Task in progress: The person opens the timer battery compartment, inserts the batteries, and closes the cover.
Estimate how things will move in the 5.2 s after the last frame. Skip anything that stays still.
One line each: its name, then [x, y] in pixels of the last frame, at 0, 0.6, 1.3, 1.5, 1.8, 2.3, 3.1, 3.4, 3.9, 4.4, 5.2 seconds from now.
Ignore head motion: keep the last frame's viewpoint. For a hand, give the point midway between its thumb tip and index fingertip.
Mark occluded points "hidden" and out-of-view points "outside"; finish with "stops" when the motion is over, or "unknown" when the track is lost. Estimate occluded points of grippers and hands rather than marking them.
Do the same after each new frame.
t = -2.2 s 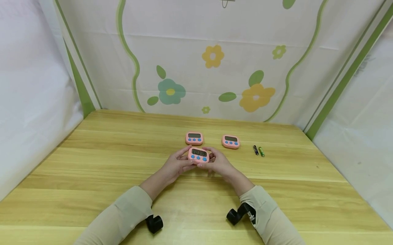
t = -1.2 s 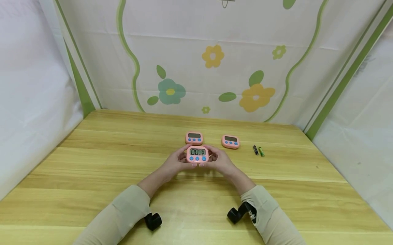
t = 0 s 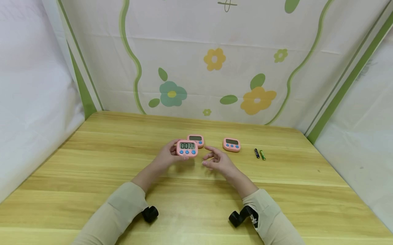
pink digital timer: [187, 148] [167, 136] [161, 137] stops
left hand: [185, 149] [163, 136] [157, 137] [157, 138] [158, 138] [156, 137] [156, 138] [156, 138] [160, 133] [179, 132] [194, 138]

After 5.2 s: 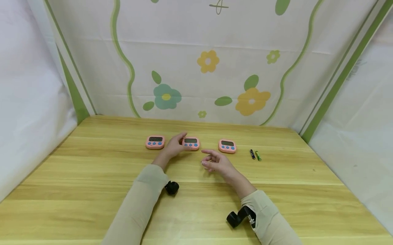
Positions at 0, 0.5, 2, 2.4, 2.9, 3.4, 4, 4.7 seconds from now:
pink digital timer: [191, 144] [191, 143] [192, 142] [190, 146] [193, 154] stops
left hand: [189, 140] [188, 142] [189, 140] [186, 145] [189, 153] stops

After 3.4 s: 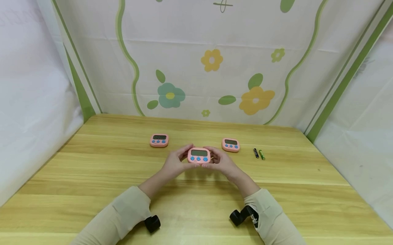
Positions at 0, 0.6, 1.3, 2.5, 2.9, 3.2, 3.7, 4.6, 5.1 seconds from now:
pink digital timer: [199, 155] [201, 155] [198, 154] [199, 157] [200, 161] stops
pink battery cover: hidden hidden hidden [206, 157] [207, 161] [208, 163] [207, 166] [207, 164] [208, 163]

